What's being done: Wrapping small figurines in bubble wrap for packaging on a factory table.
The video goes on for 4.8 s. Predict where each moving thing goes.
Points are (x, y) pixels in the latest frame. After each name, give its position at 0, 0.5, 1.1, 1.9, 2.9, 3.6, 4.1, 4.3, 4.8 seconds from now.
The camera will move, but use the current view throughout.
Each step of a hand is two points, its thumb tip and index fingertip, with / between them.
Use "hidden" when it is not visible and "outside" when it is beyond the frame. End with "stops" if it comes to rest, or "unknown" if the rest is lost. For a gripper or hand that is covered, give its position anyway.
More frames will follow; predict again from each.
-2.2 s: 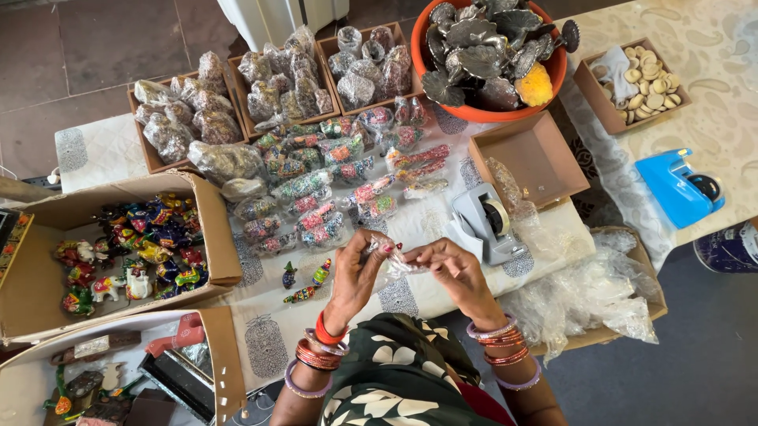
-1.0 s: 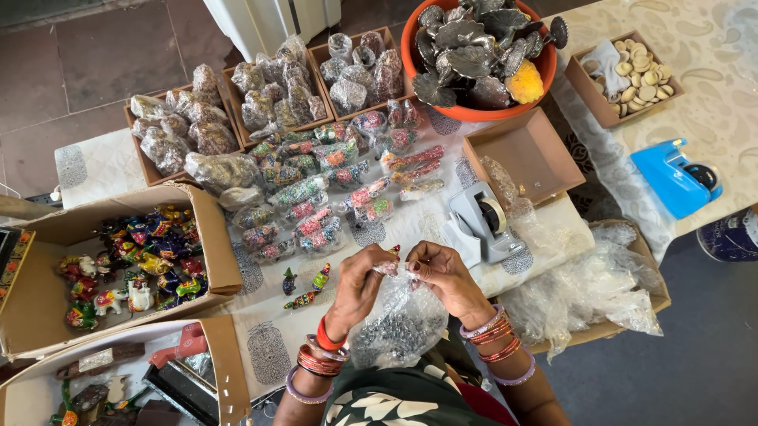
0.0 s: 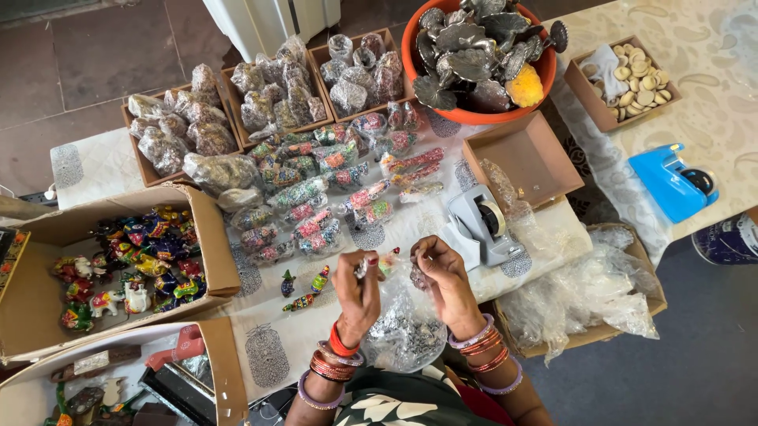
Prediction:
clear bubble wrap sheet: (403, 317) (399, 316) (398, 310) (408, 313) (415, 311) (415, 308) (399, 300) (393, 291) (399, 296)
left hand: (376, 260)/(376, 257) (405, 265)/(398, 262) (394, 245)/(395, 261) (426, 281)/(419, 277) (415, 292)/(429, 268) (406, 296)/(426, 280) (385, 267)/(385, 249) (383, 266)/(386, 248) (385, 253)/(391, 249)
right hand: (418, 257)/(418, 255) (421, 255)/(422, 251) (418, 267)/(423, 265) (436, 262)/(440, 259) (436, 254)/(439, 252) (479, 236)/(477, 235) (506, 271)/(508, 272) (486, 283)/(489, 282) (494, 277)/(497, 273)

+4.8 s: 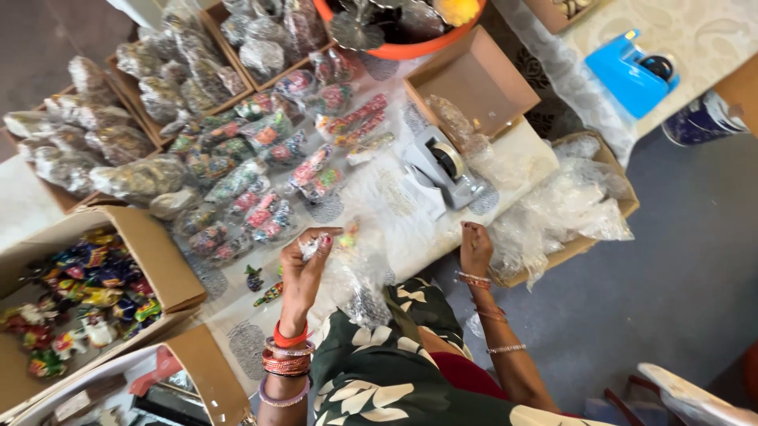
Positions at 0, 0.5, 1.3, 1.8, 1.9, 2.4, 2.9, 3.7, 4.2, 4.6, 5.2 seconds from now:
clear bubble wrap sheet: (353, 279) (365, 251) (361, 232) (369, 279) (374, 278) (382, 268) (372, 279) (350, 263) (326, 244) (327, 243) (332, 297)
left hand: (329, 237)/(336, 231) (311, 233)/(325, 232) (308, 240)/(305, 255) (366, 266)/(357, 236) (365, 267)/(362, 255) (364, 266)/(367, 259) (345, 262)/(349, 249) (314, 254)/(320, 251) (274, 265)/(283, 267) (281, 269)/(283, 266) (311, 285)/(313, 276)
right hand: (460, 226)/(464, 221) (440, 206)/(378, 209) (411, 207)/(396, 203) (380, 260)/(366, 250) (395, 259)/(381, 251) (397, 289)/(398, 260) (405, 279)/(403, 265) (383, 241)/(378, 237) (391, 222)/(388, 234) (395, 224)/(393, 233) (342, 247)/(313, 210)

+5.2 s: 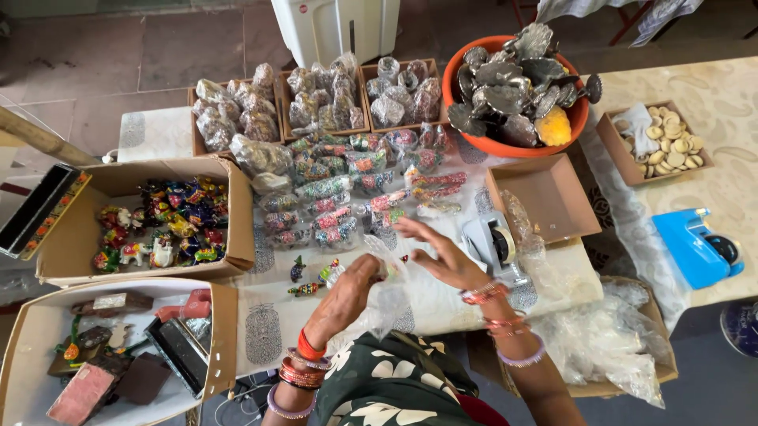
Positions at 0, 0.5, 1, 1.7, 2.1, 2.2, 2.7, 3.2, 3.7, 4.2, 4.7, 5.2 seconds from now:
clear bubble wrap sheet: (385, 296) (385, 301) (369, 331) (373, 320) (377, 318) (378, 317) (382, 317) (385, 313) (399, 310) (387, 312) (341, 316) (353, 322)
left hand: (372, 279)/(378, 271) (355, 280)/(353, 261) (376, 256)/(375, 244) (387, 250)/(390, 226) (393, 252)/(394, 228) (394, 252)/(395, 228) (383, 242)/(386, 232) (394, 245)/(390, 241) (391, 248)/(387, 243) (353, 290)/(349, 277) (303, 284)/(296, 281) (319, 286)/(315, 283)
right hand: (410, 258)/(401, 219) (384, 246)/(380, 240) (391, 247)/(386, 240) (401, 223)/(402, 226) (407, 213)/(405, 219) (407, 212)/(404, 215) (412, 216)/(402, 204) (407, 234)/(407, 239) (421, 244)/(419, 235) (424, 254)/(428, 250) (391, 273)/(394, 270) (401, 290)/(403, 286)

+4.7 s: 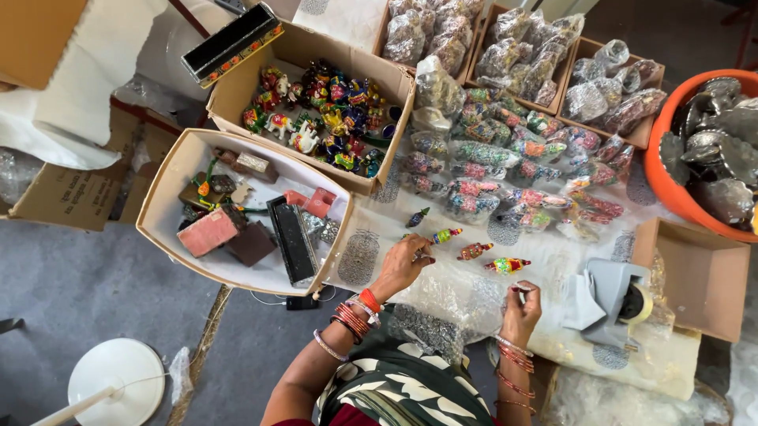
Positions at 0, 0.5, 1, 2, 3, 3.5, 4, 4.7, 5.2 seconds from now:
clear bubble wrap sheet: (450, 305) (447, 310) (488, 296) (524, 274) (525, 269) (599, 273) (572, 242) (571, 251) (569, 259)
red and green painted elephant figurine: (507, 265) (507, 265) (507, 265) (507, 265) (508, 264) (556, 260) (536, 237) (521, 251) (519, 258)
left hand: (432, 261)/(427, 255) (432, 262)/(428, 257) (464, 253)/(465, 244) (530, 256)/(536, 250) (514, 277)/(516, 263) (593, 265)/(598, 245) (560, 242)/(569, 220) (552, 239)/(549, 229) (547, 248)/(541, 236)
right hand: (511, 287)/(516, 286) (502, 301)/(504, 298) (555, 287)/(553, 287) (527, 302)/(528, 304) (533, 296)/(534, 298) (617, 302)/(592, 285) (593, 281)/(600, 245) (619, 290)/(629, 261) (630, 290)/(629, 285)

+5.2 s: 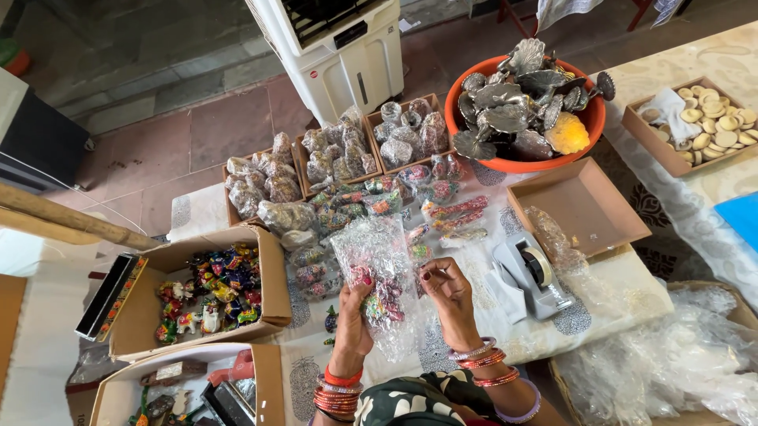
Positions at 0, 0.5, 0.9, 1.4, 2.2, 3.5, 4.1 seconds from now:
clear bubble wrap sheet: (379, 282) (379, 281) (382, 284) (389, 292) (398, 306) (349, 317) (362, 300)
red and green painted elephant figurine: (379, 299) (378, 299) (384, 299) (391, 307) (387, 327) (352, 318) (363, 298)
left hand: (365, 283)/(366, 275) (365, 282)/(364, 275) (364, 278)/(379, 275) (342, 289)/(384, 278) (376, 311)/(387, 307) (345, 324)/(353, 304) (355, 311)/(360, 292)
right hand: (423, 277)/(425, 273) (428, 275)/(424, 270) (415, 287)/(426, 273) (422, 278)/(433, 271) (414, 286)/(421, 274) (375, 288)/(379, 281) (415, 296)/(419, 293)

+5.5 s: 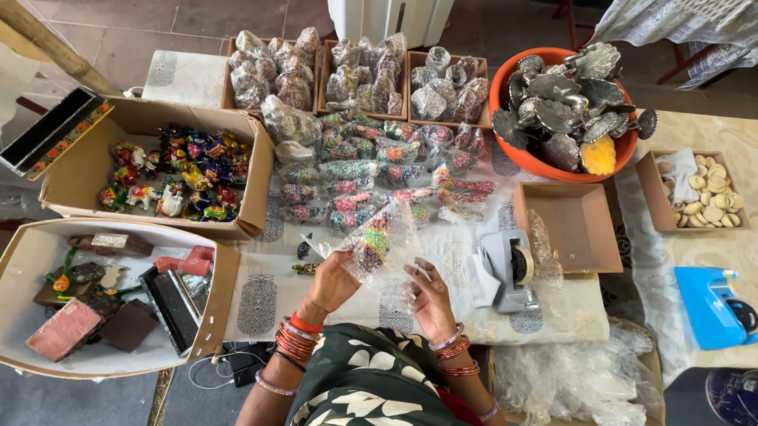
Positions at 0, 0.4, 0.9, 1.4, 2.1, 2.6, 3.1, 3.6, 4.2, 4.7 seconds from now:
clear bubble wrap sheet: (381, 248) (395, 258) (405, 295) (400, 288) (398, 285) (396, 282) (402, 290) stops
red and green painted elephant figurine: (371, 244) (380, 258) (395, 286) (398, 267) (419, 278) (410, 273) (413, 282) (421, 279) (434, 275) (407, 286)
left hand: (345, 255)/(362, 247) (352, 282)/(359, 277) (361, 281)/(366, 283) (369, 255)/(375, 250) (372, 259)/(378, 264) (376, 265)/(379, 230) (392, 290)/(408, 265) (395, 266)/(393, 254) (390, 272)/(391, 257) (388, 273)/(393, 261)
right hand: (417, 277)/(417, 261) (459, 262)/(442, 254) (410, 282)/(409, 253) (419, 288)/(411, 268) (417, 284)/(421, 269) (427, 276)/(416, 264) (414, 294)/(409, 295) (425, 292)/(438, 267) (433, 284)/(447, 268) (414, 292)/(419, 280)

